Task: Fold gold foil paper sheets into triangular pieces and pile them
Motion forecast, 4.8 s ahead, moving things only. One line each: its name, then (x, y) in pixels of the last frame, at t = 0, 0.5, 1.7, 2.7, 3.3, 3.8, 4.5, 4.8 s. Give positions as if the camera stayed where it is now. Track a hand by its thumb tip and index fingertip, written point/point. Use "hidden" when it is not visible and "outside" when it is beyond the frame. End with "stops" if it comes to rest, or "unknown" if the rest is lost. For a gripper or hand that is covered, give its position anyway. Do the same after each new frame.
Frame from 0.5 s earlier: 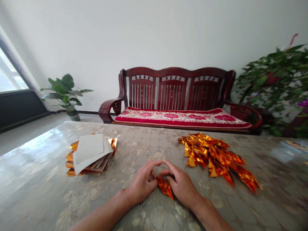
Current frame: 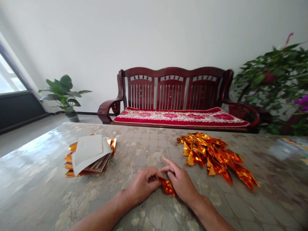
folded gold foil paper piece: (167, 187) (157, 163) (161, 166) (156, 183) (156, 184) (157, 186) stops
left hand: (160, 181)/(164, 181) (157, 164)/(154, 165) (159, 175)/(157, 166) (159, 173)/(159, 176) (160, 174)/(158, 176) (162, 174)/(159, 177) stops
right hand: (170, 172)/(163, 158) (170, 170)/(165, 164) (172, 168)/(169, 158) (163, 172)/(160, 165) (162, 173)/(161, 173) stops

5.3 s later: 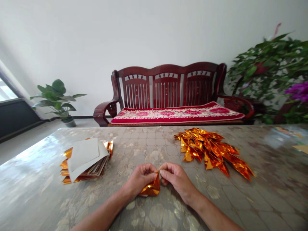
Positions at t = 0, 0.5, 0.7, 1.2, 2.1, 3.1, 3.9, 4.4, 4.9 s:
right hand: (159, 171)/(160, 174) (159, 173)/(160, 177) (159, 174)/(160, 177) (158, 175)/(160, 172) (162, 172)/(160, 176) (165, 172)/(161, 176) (167, 175)/(157, 175) (165, 173)/(159, 173) (162, 171)/(159, 174)

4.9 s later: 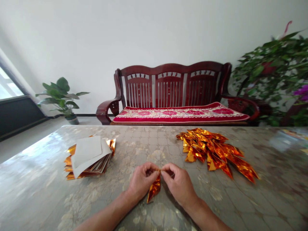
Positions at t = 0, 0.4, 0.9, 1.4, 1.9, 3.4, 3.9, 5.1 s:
folded gold foil paper piece: (154, 187) (154, 187) (154, 181) (155, 184) (154, 185) (156, 177) (155, 178) (152, 175)

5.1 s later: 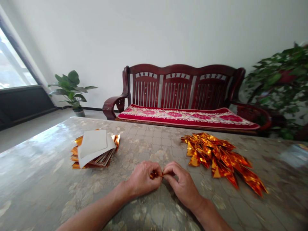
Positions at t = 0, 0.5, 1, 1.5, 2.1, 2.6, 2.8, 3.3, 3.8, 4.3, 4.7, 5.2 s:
folded gold foil paper piece: (155, 175) (156, 174) (156, 174) (156, 172) (162, 173) (166, 166) (166, 166) (166, 166) (164, 167) (160, 170) (161, 174) (161, 170)
left hand: (157, 177)/(160, 179) (158, 175)/(159, 179) (160, 175)/(161, 180) (160, 172)/(161, 177) (159, 164)/(161, 166) (159, 161)/(162, 160) (161, 163)/(162, 161) (159, 164)/(161, 159) (157, 163)/(159, 162) (164, 173)/(165, 171) (161, 170)/(162, 175) (157, 163)/(160, 161)
right hand: (166, 174)/(165, 177) (164, 170)/(165, 167) (165, 173)/(164, 170) (168, 168)/(169, 167) (167, 164)/(168, 170) (174, 159)/(173, 164) (174, 160)/(173, 164) (175, 161)/(174, 164) (173, 165)/(173, 170) (167, 169)/(168, 176) (167, 166)/(167, 173) (166, 166)/(167, 170)

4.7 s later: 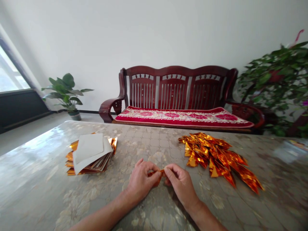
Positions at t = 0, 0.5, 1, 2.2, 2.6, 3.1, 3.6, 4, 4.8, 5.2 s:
folded gold foil paper piece: (159, 176) (159, 172) (163, 166) (160, 174) (161, 175) (160, 176) (160, 177) (160, 178) (159, 176) (159, 168)
left hand: (159, 172)/(160, 177) (155, 166)/(158, 163) (156, 171)/(160, 168) (154, 174)/(159, 176) (158, 174)/(162, 180) (157, 175)/(160, 182) (156, 177)/(156, 186) (155, 181)/(157, 190) (155, 176)/(156, 185) (153, 167)/(156, 173)
right hand: (165, 167)/(165, 175) (164, 168)/(165, 172) (173, 163)/(173, 166) (166, 175)/(164, 178) (165, 176)/(163, 178) (163, 178)/(163, 184) (162, 180)/(163, 187) (162, 180)/(163, 189) (163, 178)/(161, 185) (166, 169)/(164, 172)

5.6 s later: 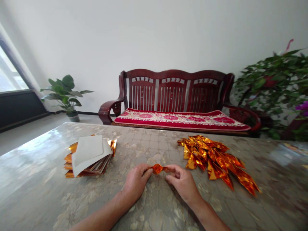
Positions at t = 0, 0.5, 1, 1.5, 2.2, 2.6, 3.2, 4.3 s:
folded gold foil paper piece: (157, 169) (159, 171) (160, 172) (163, 182) (163, 178) (163, 182) (161, 177) (161, 177)
left hand: (152, 169)/(155, 171) (153, 172)/(157, 173) (155, 179)/(161, 177) (159, 183)/(161, 183) (158, 181)/(157, 182) (158, 183)/(157, 185) (155, 179)/(156, 182) (153, 175)/(155, 180)
right hand: (167, 176)/(164, 169) (168, 175)/(165, 167) (168, 173)/(164, 168) (171, 174)/(164, 167) (175, 180)/(163, 176) (172, 184)/(164, 186) (166, 182)/(163, 183) (168, 179)/(166, 184)

